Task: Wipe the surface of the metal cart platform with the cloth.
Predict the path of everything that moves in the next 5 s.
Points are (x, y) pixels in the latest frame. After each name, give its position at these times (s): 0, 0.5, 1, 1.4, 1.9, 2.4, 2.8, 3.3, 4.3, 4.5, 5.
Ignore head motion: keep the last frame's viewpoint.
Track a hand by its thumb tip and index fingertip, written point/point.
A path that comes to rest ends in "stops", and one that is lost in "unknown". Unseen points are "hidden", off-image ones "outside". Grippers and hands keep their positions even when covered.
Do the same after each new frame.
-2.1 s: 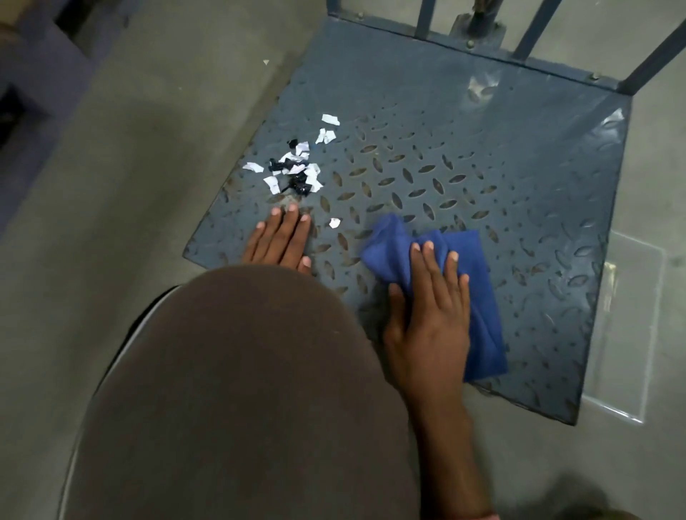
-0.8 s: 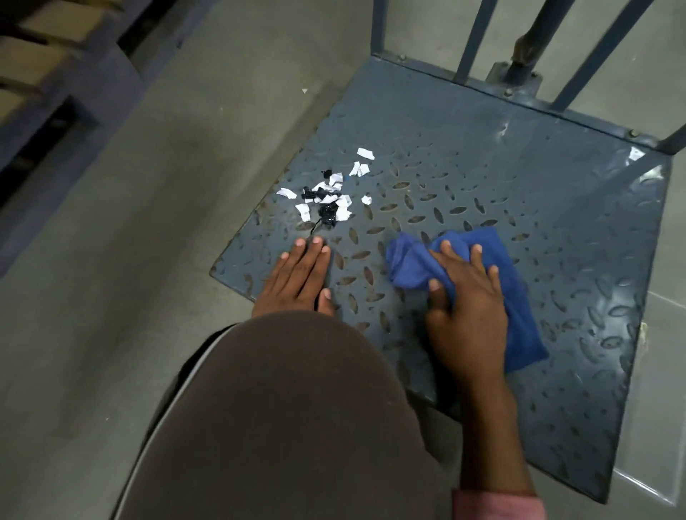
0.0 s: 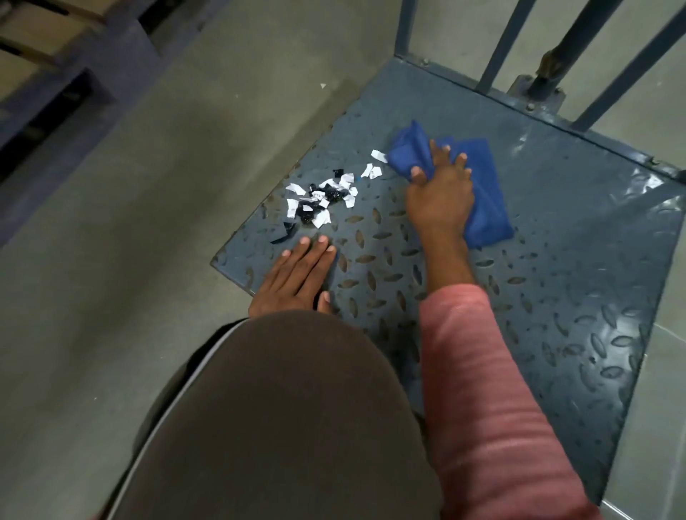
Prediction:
blue cloth: (452, 182) (443, 178) (419, 160) (415, 211) (474, 256) (468, 279) (439, 304) (445, 280) (399, 252) (411, 196) (405, 317)
pile of white and black scraps: (325, 196) (325, 196) (325, 196) (325, 196) (325, 196) (325, 196) (325, 196) (325, 196) (325, 196) (312, 200) (311, 189)
left hand: (319, 285)/(322, 245) (319, 284)/(322, 244) (321, 286)/(322, 245) (322, 285)/(322, 244) (325, 290)/(326, 248) (341, 310)/(330, 251) (339, 322)/(310, 273) (339, 323)/(296, 277) (334, 322)/(297, 278) (334, 323)/(298, 279) (328, 326)/(299, 282)
right hand: (419, 169)/(439, 144) (420, 160)/(432, 149) (421, 157)/(424, 144) (422, 212)/(428, 190) (425, 255)/(442, 222) (411, 289)/(429, 243) (389, 346)/(382, 289) (393, 307)/(399, 255) (365, 281)/(355, 238) (369, 206)/(373, 170) (356, 349)/(357, 291)

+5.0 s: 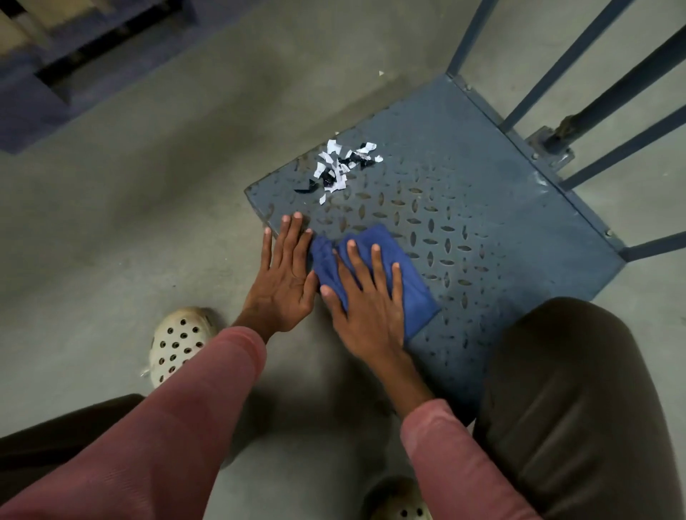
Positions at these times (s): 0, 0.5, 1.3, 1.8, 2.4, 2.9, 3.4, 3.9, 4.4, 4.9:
blue cloth: (373, 279) (381, 255) (349, 239) (330, 221) (331, 223) (326, 219) (332, 255) (330, 238) (285, 188) (388, 231)
left hand: (316, 267)/(306, 229) (280, 276)/(293, 235) (262, 302)/(294, 257) (255, 279)/(282, 241) (243, 259)/(269, 221) (253, 270)/(272, 217) (255, 269)/(273, 214) (258, 271)/(272, 215) (266, 251)/(271, 210) (300, 218)/(293, 182)
right hand: (330, 288)/(346, 249) (346, 277)/(350, 237) (309, 257)/(314, 226) (288, 226)/(293, 203) (290, 230)/(295, 205) (288, 222)/(293, 190) (292, 262)/(300, 226) (293, 232)/(308, 203) (275, 182)/(276, 162) (355, 215)/(370, 198)

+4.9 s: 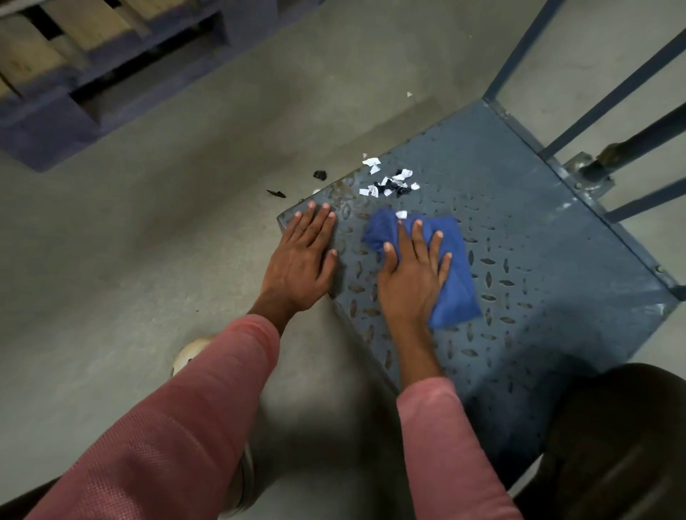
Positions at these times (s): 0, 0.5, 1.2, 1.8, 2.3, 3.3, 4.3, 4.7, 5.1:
blue cloth: (426, 263) (379, 191) (388, 183) (473, 302) (474, 221) (433, 146) (415, 147) (432, 136) (460, 126)
pile of white and black scraps: (389, 181) (320, 186) (327, 181) stops
left hand: (334, 248)/(328, 210) (340, 231)/(328, 198) (341, 230)/(329, 195) (347, 229)/(333, 191) (352, 225)/(341, 186) (372, 208)/(363, 171) stops
right hand: (392, 245)/(406, 227) (364, 192)/(359, 167) (352, 184)/(356, 162) (434, 285)/(463, 270) (437, 210)/(460, 188) (400, 150)/(414, 125) (386, 150)/(397, 126) (402, 130)/(417, 115) (434, 124)/(453, 109)

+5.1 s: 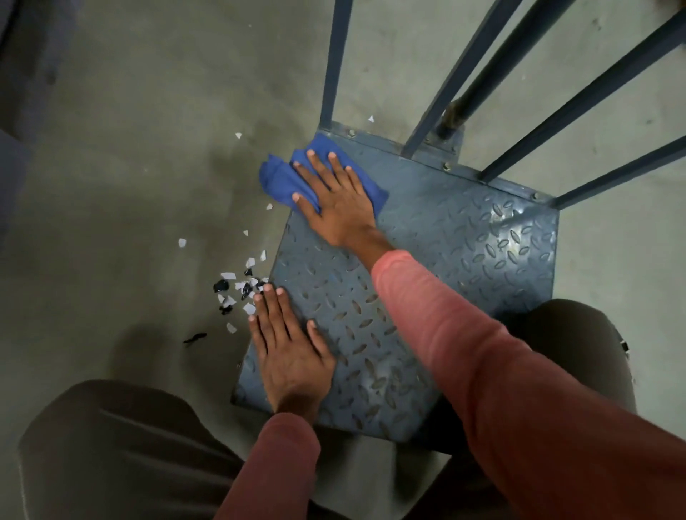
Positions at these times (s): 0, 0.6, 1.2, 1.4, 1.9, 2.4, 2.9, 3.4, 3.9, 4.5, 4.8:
blue cloth: (324, 180) (326, 178) (373, 187) (341, 165) (319, 165) (387, 235) (456, 230) (455, 203) (467, 202) (511, 226) (434, 237)
left hand: (306, 322)/(272, 292) (307, 323)/(273, 294) (307, 324)/(272, 294) (307, 323)/(273, 294) (307, 324)/(274, 293) (308, 324)/(274, 294) (340, 314)/(318, 274) (410, 300)/(391, 251) stops
right hand: (300, 195)/(305, 164) (300, 198)/(308, 163) (341, 183)/(365, 162) (309, 162)/(334, 140) (292, 182)/(295, 152) (358, 244)/(378, 218) (427, 232)/(444, 207) (433, 217)/(452, 187) (438, 193)/(467, 181) (494, 227)/(514, 195) (419, 249)/(411, 235)

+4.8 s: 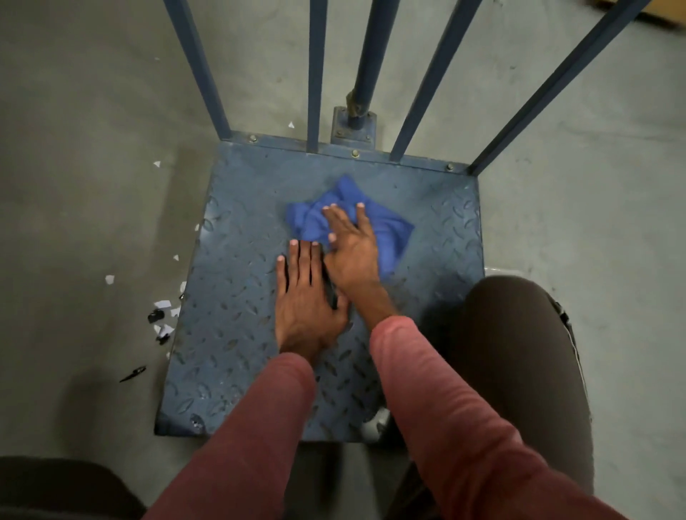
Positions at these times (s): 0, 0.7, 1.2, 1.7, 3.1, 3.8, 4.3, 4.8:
blue cloth: (350, 223) (363, 212) (458, 284) (450, 221) (443, 387) (374, 394) (408, 365) (308, 354)
left hand: (339, 290)/(311, 247) (336, 291)/(311, 259) (400, 296)/(367, 257) (403, 281)/(379, 248) (324, 361)/(320, 317) (291, 379)/(296, 332) (214, 390)/(197, 345) (209, 393)/(198, 343)
right hand: (335, 237)/(329, 226) (348, 230)/(348, 201) (451, 302)/(467, 279) (435, 229)/(446, 205) (411, 394)/(438, 363) (344, 411)/(364, 371) (379, 375)/(405, 338) (284, 383)/(290, 339)

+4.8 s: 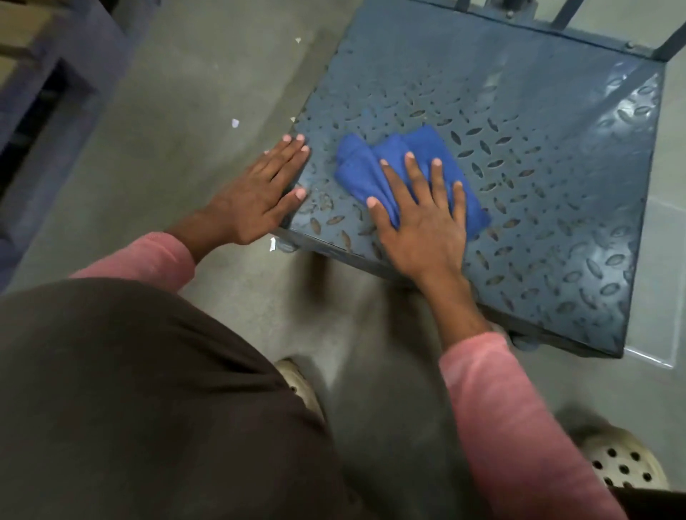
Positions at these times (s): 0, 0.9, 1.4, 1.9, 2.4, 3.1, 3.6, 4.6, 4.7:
blue cloth: (409, 180) (286, 173) (364, 219) (561, 226) (613, 156) (643, 80) (650, 71) (649, 83) (648, 93)
left hand: (302, 191)/(304, 147) (279, 144)/(323, 124) (287, 158)/(299, 129) (437, 188)/(455, 139) (560, 137)/(562, 99) (600, 97)/(591, 63) (599, 96)/(594, 60) (594, 116)/(593, 81) (590, 127)/(590, 93)
right hand: (377, 201)/(393, 164) (259, 193)/(256, 158) (350, 250)/(352, 208) (541, 223)/(570, 199) (585, 151)/(629, 141) (640, 97)/(670, 82) (645, 91)/(677, 76) (652, 100)/(681, 89) (643, 115)/(672, 101)

